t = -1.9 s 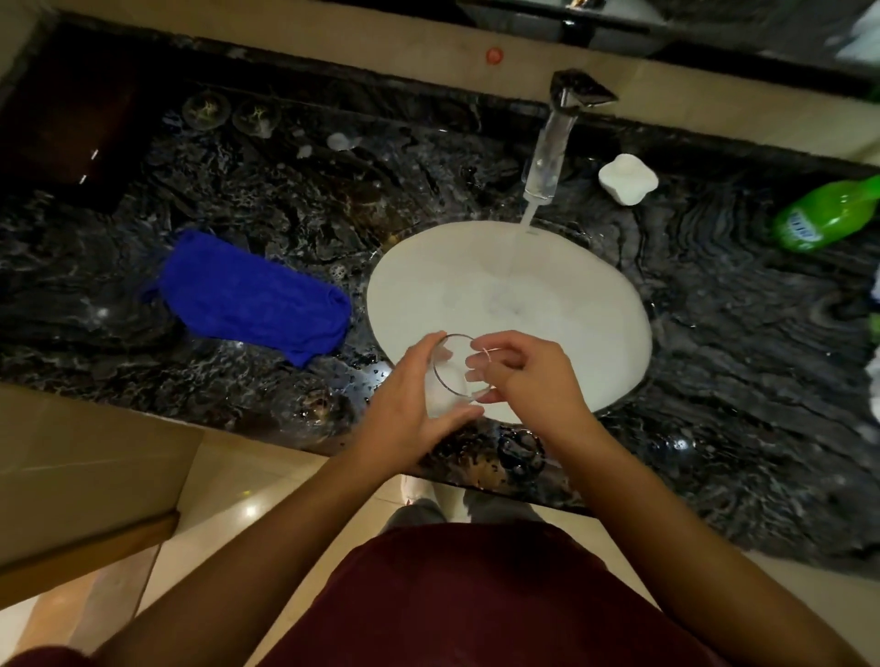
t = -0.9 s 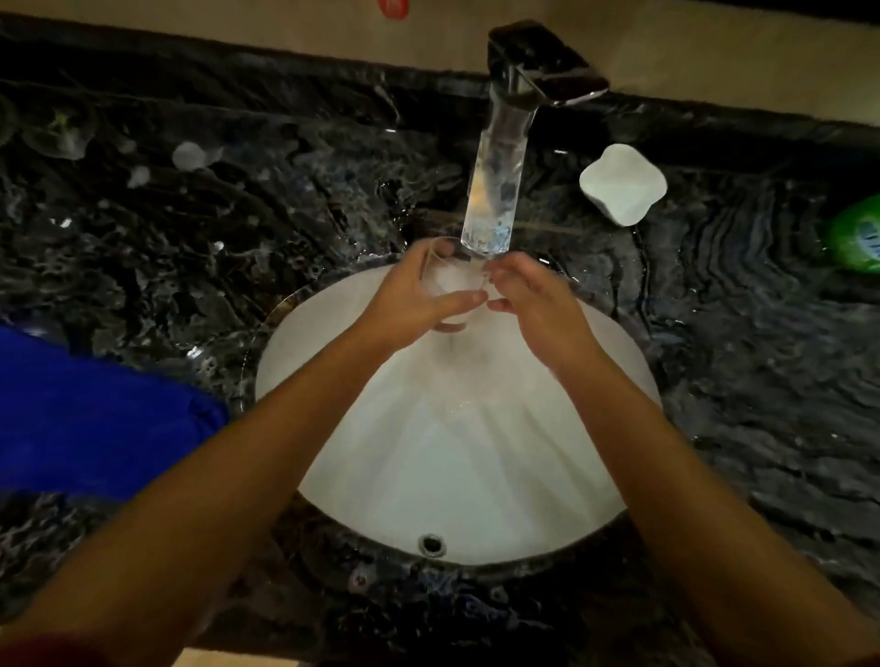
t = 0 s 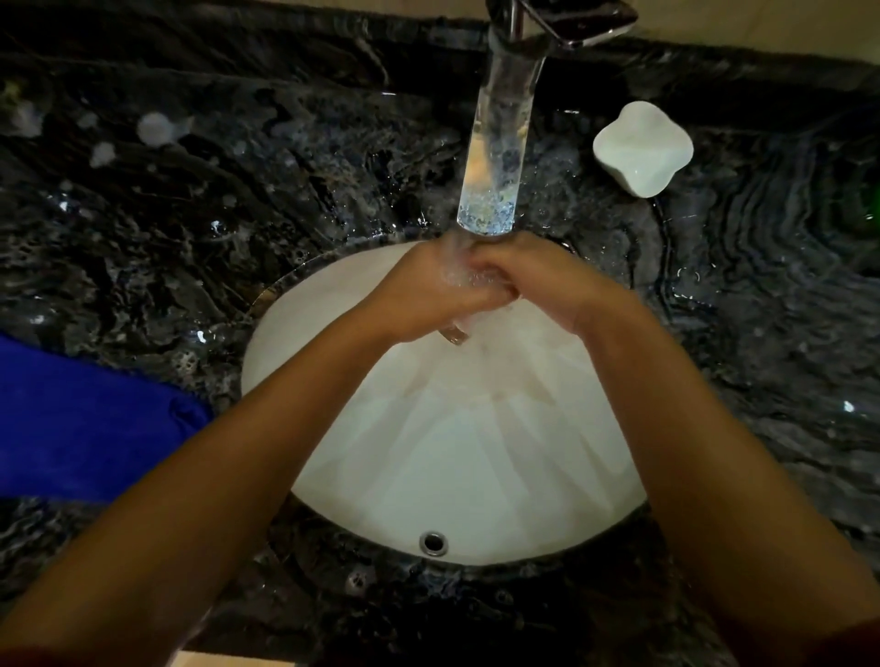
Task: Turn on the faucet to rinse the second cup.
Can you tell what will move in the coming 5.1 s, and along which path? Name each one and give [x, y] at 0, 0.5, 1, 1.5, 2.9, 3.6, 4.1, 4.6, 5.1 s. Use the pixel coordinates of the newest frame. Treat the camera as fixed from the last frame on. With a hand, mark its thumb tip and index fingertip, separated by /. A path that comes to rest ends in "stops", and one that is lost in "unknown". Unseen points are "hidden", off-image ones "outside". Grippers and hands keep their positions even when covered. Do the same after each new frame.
clear drinking glass: [465, 292] [459, 295] [461, 309] [460, 297] [476, 280] [451, 276] [462, 288] [457, 309] [449, 304]
left hand: [512, 296]/[510, 272] [473, 252]/[490, 260] [465, 256]/[490, 281] [449, 266]/[484, 284] [457, 242]/[461, 243] [422, 242]/[441, 246] [426, 263]/[443, 275] [441, 277]/[459, 289] [428, 268]/[457, 282]
right hand: [457, 260]/[443, 271] [474, 264]/[474, 249] [458, 254]/[445, 260] [438, 314]/[449, 259] [509, 234]/[470, 287] [468, 280]/[464, 272] [427, 317]/[441, 299] [451, 352]/[448, 327] [431, 335]/[427, 310]

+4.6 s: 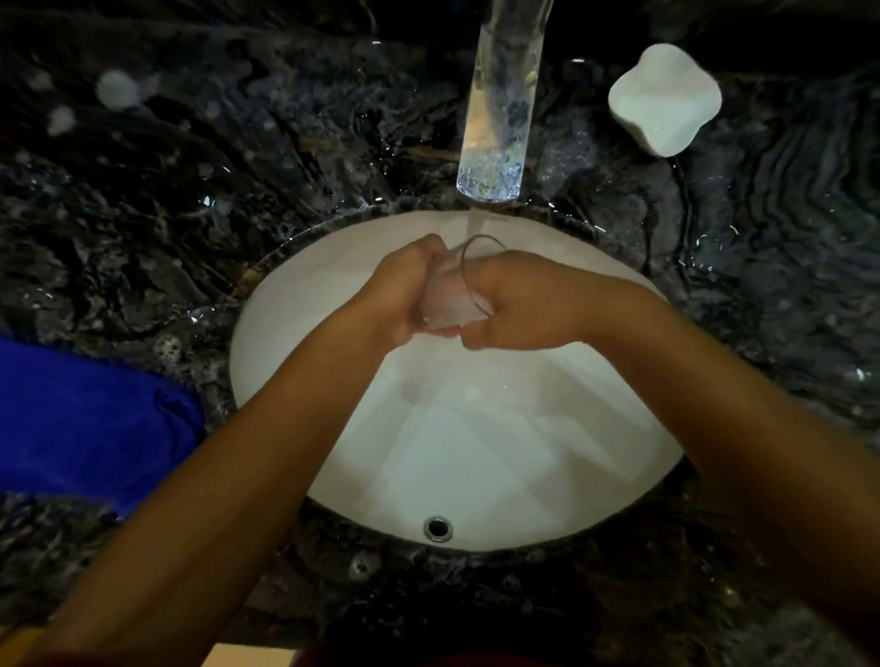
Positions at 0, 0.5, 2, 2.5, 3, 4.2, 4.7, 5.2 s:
clear drinking glass: [459, 285] [450, 279] [448, 290] [441, 282] [480, 271] [491, 257] [445, 243] [460, 256]
left hand: [441, 251]/[460, 263] [427, 241]/[458, 256] [459, 238]/[479, 262] [454, 239]/[473, 270] [493, 235]/[488, 228] [484, 200]/[476, 185] [469, 249]/[423, 199] [436, 218]/[462, 251]
right hand: [453, 332]/[450, 305] [432, 315]/[427, 287] [447, 234]/[446, 262] [468, 244]/[478, 214] [477, 230]/[446, 242] [504, 212]/[476, 217] [441, 175]/[416, 207] [461, 226]/[480, 205]

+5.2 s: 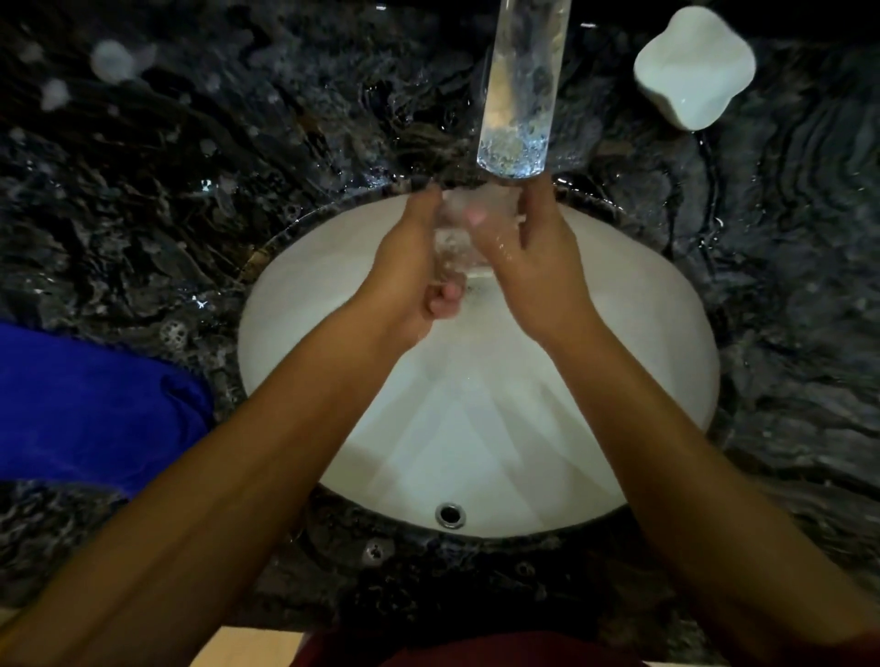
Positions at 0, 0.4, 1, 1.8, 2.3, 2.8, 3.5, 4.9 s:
clear drinking glass: [474, 237] [484, 216] [463, 246] [489, 275] [466, 232] [496, 271] [465, 276] [482, 253]
left hand: [449, 197]/[476, 232] [471, 172]/[465, 178] [428, 204]/[458, 230] [487, 201]/[516, 210] [478, 185]/[483, 209] [491, 184]/[536, 233] [487, 190]/[511, 267] [509, 194]/[518, 212]
right hand: [476, 205]/[496, 183] [510, 180]/[479, 218] [457, 189]/[461, 198] [493, 189]/[480, 192] unknown

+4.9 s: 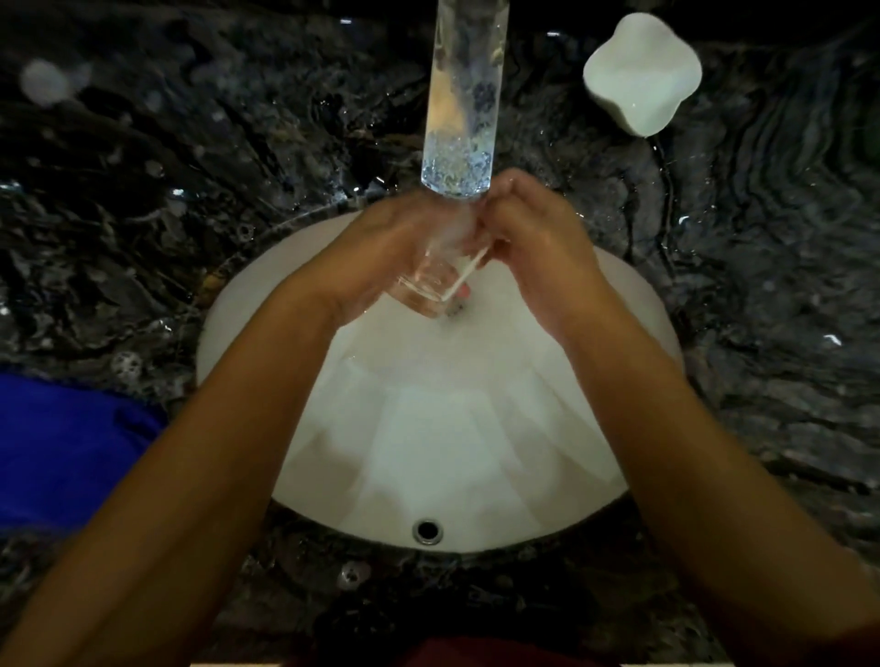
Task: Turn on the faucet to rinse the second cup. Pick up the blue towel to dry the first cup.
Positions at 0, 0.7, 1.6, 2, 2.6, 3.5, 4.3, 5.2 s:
clear drinking glass: [440, 268] [447, 267] [451, 316] [394, 328] [306, 568] outside [253, 662] [242, 659]
blue towel: [66, 447] [66, 447] [66, 447] [66, 447] [66, 447] [66, 447] outside outside
left hand: [463, 208]/[475, 225] [429, 193]/[489, 219] [484, 244]/[457, 273] [478, 374]/[368, 248] [394, 602]/[259, 554] outside outside/[204, 642] outside/[180, 646]
right hand: [476, 218]/[481, 220] [445, 228]/[464, 170] [522, 47]/outside [507, 125]/outside [489, 150]/outside [486, 150]/outside [84, 453]/[98, 384] unknown

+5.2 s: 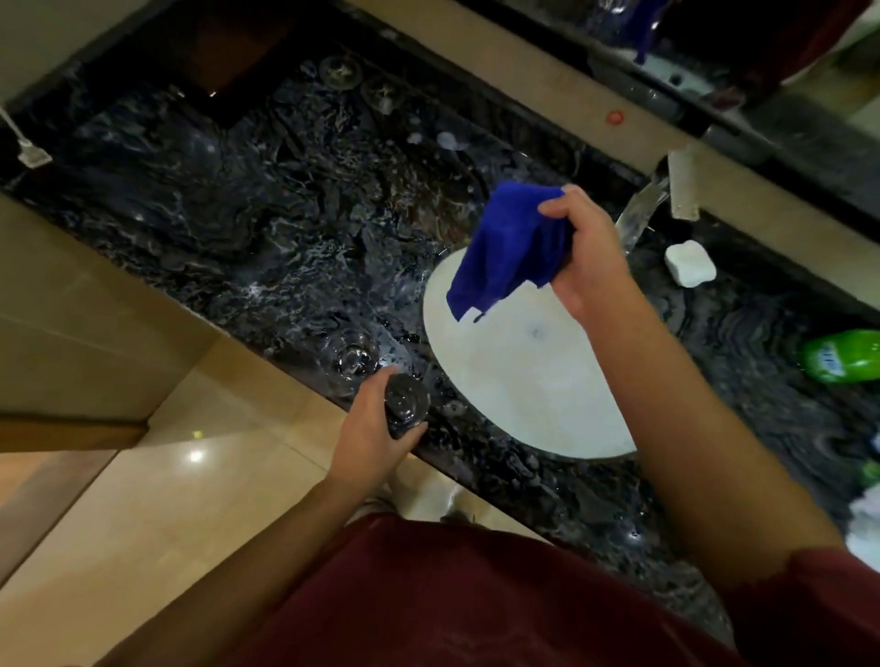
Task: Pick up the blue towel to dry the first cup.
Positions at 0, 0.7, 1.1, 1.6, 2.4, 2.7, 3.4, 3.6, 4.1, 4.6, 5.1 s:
clear drinking glass: [404, 400] hidden hidden hidden hidden [535, 444] stops
blue towel: [512, 245] [627, 275] [679, 364] [674, 375] [652, 340] [666, 355] [639, 339] [619, 371] [570, 377] [569, 404] [585, 404]
left hand: [424, 427]/[392, 369] [543, 322]/[511, 256] [691, 347]/[712, 345] [692, 315]/[740, 310] [738, 317]/[749, 310] [730, 327]/[743, 304] [656, 297]/[698, 281] [669, 297]/[678, 269] [496, 341]/[486, 345] [439, 434]/[432, 366] [440, 424]/[435, 376]
right hand: [534, 215]/[558, 218] [658, 225]/[683, 222] [704, 256]/[734, 232] [703, 347]/[682, 354] [688, 358]/[657, 293] [757, 312]/[646, 305] [726, 328]/[700, 298] [748, 374]/[573, 324] [632, 345]/[596, 332] [602, 385]/[576, 375] [610, 379]/[596, 371]

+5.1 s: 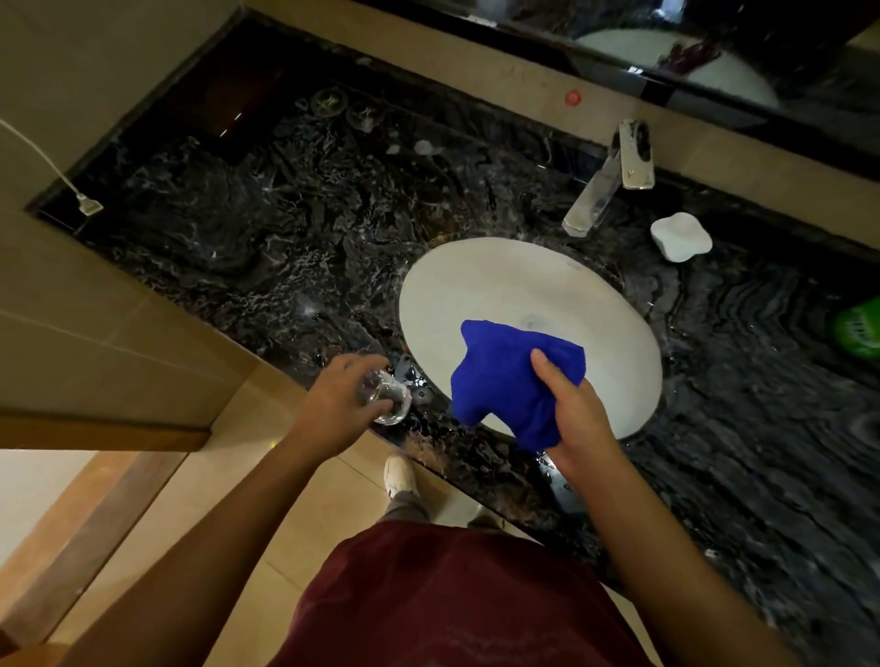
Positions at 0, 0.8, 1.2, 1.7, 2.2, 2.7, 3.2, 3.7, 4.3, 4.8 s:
clear drinking glass: [385, 397] [662, 297] [760, 257] [756, 206] [774, 242] [825, 283] [730, 244] [800, 295] [725, 291] [728, 251]
blue towel: [514, 380] [665, 279] [683, 246] [702, 207] [705, 203] [736, 225] [671, 267] [673, 316] [621, 281] [607, 310]
left hand: [390, 407]/[386, 362] [586, 259]/[593, 274] [638, 238]/[620, 221] [637, 192]/[633, 187] [653, 200]/[648, 189] [669, 222]/[677, 217] [585, 185]/[631, 202] [597, 213]/[630, 240] [579, 216]/[638, 226] [553, 192]/[597, 207]
right hand: [534, 353]/[522, 346] [799, 250]/[643, 234] [658, 285]/[684, 221] [673, 247]/[682, 177] [742, 176]/[726, 119] [781, 166]/[755, 106] [654, 311]/[666, 212] [705, 260]/[768, 178] [602, 302]/[609, 229] [574, 338]/[623, 252]

